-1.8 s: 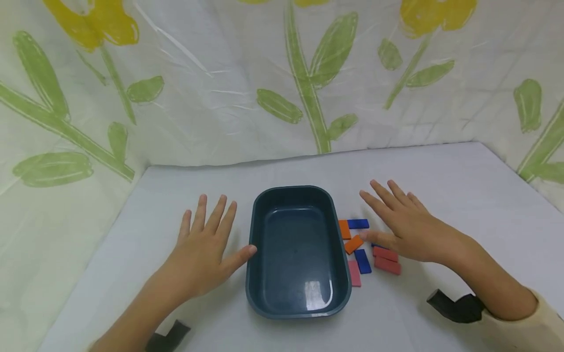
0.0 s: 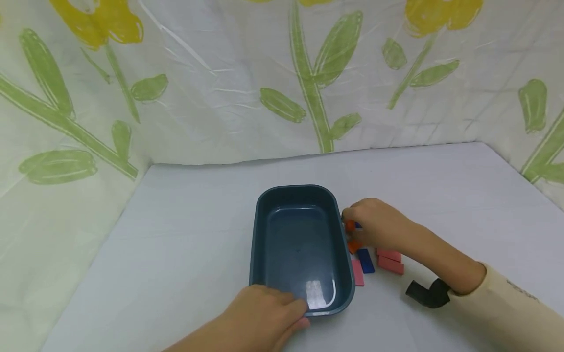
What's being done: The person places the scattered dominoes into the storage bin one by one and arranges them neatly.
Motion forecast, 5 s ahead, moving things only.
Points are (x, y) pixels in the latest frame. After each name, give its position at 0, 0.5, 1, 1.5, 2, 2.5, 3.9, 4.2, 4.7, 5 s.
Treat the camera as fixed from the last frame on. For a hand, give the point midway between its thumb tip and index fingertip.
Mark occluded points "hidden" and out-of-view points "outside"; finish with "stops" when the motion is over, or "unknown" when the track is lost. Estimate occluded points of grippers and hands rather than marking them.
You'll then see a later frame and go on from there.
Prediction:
orange domino: (349, 226) (348, 216) (318, 218) (298, 224) (291, 224) hidden hidden (273, 227) stops
right hand: (344, 235) (342, 226) (312, 225) (298, 228) (293, 223) (288, 219) (270, 231) (274, 229) (317, 223) (349, 235)

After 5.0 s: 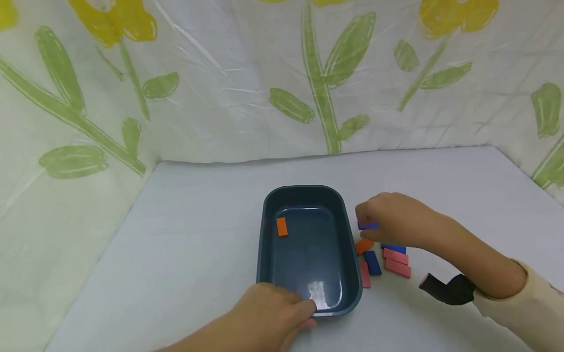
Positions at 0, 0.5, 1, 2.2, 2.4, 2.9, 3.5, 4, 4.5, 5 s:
orange domino: (364, 245) (362, 246) (363, 247) (329, 206) (315, 210) (294, 224) (287, 228) (285, 232) (287, 227) (287, 227)
right hand: (357, 237) (357, 252) (358, 253) (328, 209) (316, 210) (293, 222) (288, 225) (282, 229) (284, 224) (332, 216)

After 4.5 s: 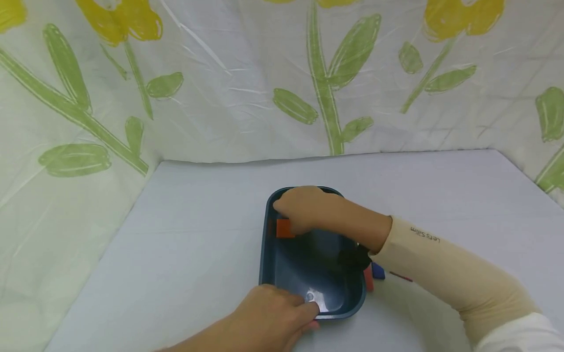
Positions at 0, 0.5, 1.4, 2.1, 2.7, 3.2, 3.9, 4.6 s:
blue domino: (371, 227) (371, 227) (365, 224) (367, 225) (367, 204) (342, 205) hidden hidden
right hand: (287, 225) (335, 218) (363, 228) (363, 227) (359, 212) (337, 211) (312, 219) (291, 226)

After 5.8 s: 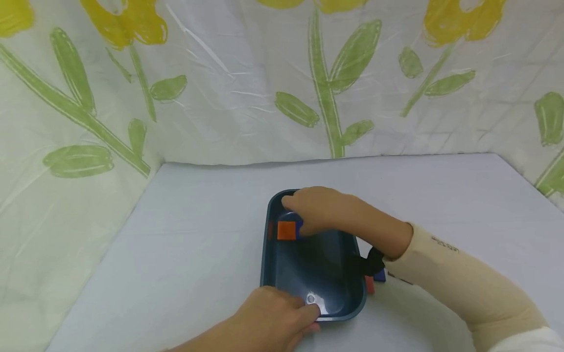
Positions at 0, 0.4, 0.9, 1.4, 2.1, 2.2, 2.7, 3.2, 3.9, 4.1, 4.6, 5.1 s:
blue domino: (397, 251) (397, 251) (397, 251) (389, 246) (379, 241) (379, 241) (380, 228) (357, 215) (324, 210) hidden hidden hidden
right hand: (292, 224) (332, 224) (380, 238) (385, 251) (371, 249) (372, 248) (372, 235) (349, 225) (322, 219) (314, 222) (308, 231) (293, 227)

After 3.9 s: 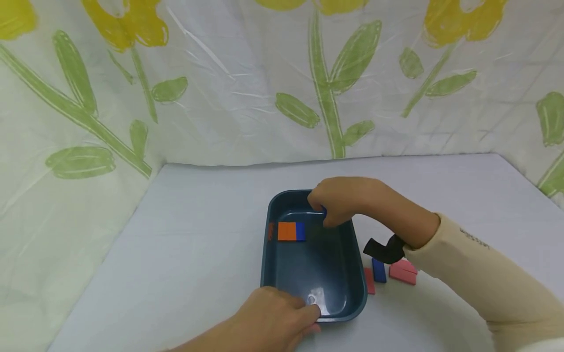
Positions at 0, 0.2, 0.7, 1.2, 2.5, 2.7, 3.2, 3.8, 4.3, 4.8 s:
blue domino: (324, 211) hidden hidden hidden (309, 230) stops
right hand: (322, 220) (314, 223) (308, 232) (294, 228) (330, 229) (346, 236) (373, 265) (371, 273) (370, 275) (379, 267)

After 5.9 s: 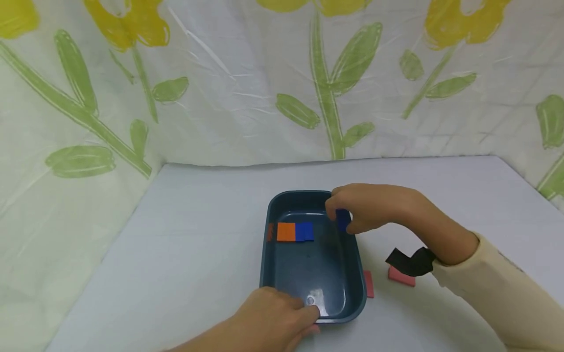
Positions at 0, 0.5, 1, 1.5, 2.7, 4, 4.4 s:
blue domino: (343, 220) (327, 220) (315, 226) hidden hidden (318, 231) (318, 231)
right hand: (340, 229) (327, 224) (316, 227) (307, 226) (300, 223) (359, 290) (357, 290)

